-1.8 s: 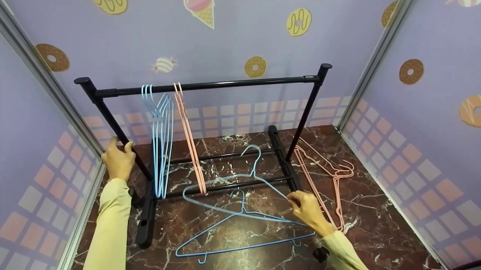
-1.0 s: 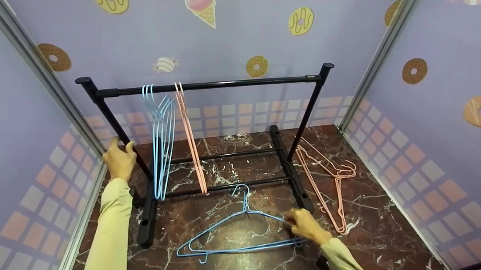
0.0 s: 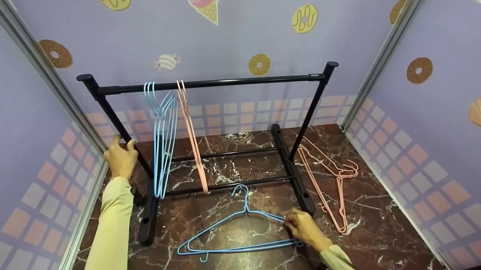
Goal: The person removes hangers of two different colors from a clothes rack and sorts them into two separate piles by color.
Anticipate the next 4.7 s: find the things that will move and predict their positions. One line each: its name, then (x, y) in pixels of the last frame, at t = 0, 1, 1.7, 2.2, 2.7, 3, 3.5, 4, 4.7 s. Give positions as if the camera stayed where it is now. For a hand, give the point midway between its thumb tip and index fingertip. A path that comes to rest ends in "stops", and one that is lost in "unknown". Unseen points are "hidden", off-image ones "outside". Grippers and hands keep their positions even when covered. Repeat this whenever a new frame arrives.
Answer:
pink wire hanger: (194, 139) (194, 139) (194, 139) (192, 140) (200, 136) (212, 135) (233, 148) (269, 172) (319, 174)
right hand: (283, 220) (263, 189) (204, 145) (193, 148) (201, 146) (219, 151) (253, 167) (286, 188) (329, 196)

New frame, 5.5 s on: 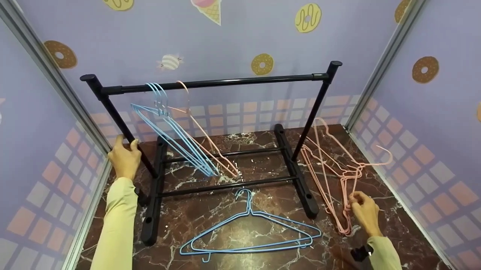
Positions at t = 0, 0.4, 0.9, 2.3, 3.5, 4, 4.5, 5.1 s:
pink wire hanger: (340, 173) (334, 178) (331, 181) (332, 180) hidden hidden hidden hidden
pink wire hanger: (198, 136) (198, 136) (198, 136) (198, 136) (192, 132) (204, 123) (230, 140) (261, 155)
right hand: (347, 194) (343, 194) (345, 198) (294, 164) (216, 145) (229, 142) (260, 157) (285, 174)

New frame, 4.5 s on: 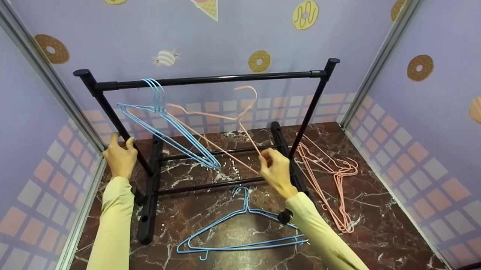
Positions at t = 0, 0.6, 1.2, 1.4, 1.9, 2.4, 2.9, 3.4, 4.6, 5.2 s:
pink wire hanger: (229, 137) (259, 152) (295, 166) (312, 169) (342, 168) (330, 178) (329, 181) (328, 182) (327, 181) hidden
right hand: (258, 154) (283, 171) (312, 188) (323, 191) (344, 197) (339, 196) (339, 200) (338, 199) (255, 147) (209, 141)

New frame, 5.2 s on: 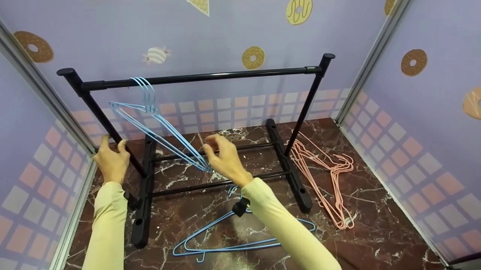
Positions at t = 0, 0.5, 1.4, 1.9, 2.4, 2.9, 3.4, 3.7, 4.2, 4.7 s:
light blue wire hanger: (160, 130) (162, 130) (216, 122) (249, 153) (246, 205) (245, 226) (245, 227) (245, 233) (246, 228) (246, 228)
right hand: (202, 141) (190, 147) (237, 153) (276, 169) (289, 204) (289, 223) (286, 223) (285, 223) (285, 219) (275, 201)

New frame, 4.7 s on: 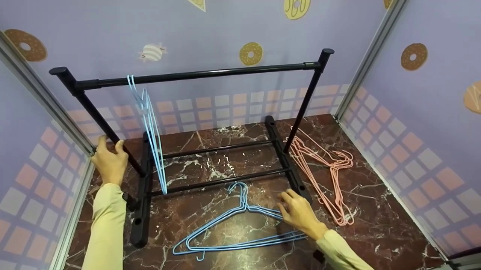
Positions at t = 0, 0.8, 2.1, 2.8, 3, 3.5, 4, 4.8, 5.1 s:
light blue wire hanger: (153, 135) (153, 135) (156, 131) (183, 116) (197, 123) (229, 147) (245, 188) (247, 223) (247, 225)
right hand: (274, 198) (205, 159) (155, 162) (192, 156) (211, 160) (268, 165) (291, 187) (292, 214) (290, 216)

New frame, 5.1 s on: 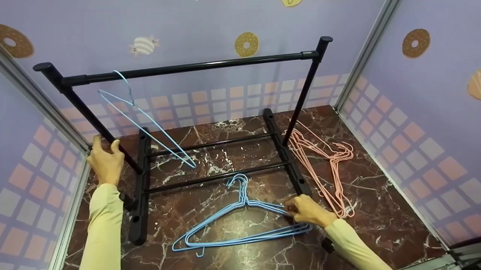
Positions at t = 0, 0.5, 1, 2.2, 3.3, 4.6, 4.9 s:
light blue wire hanger: (145, 124) (145, 124) (145, 124) (141, 123) (168, 113) (236, 180) (242, 202)
right hand: (290, 210) (284, 208) (253, 170) (173, 139) (205, 135) (277, 177) (282, 194)

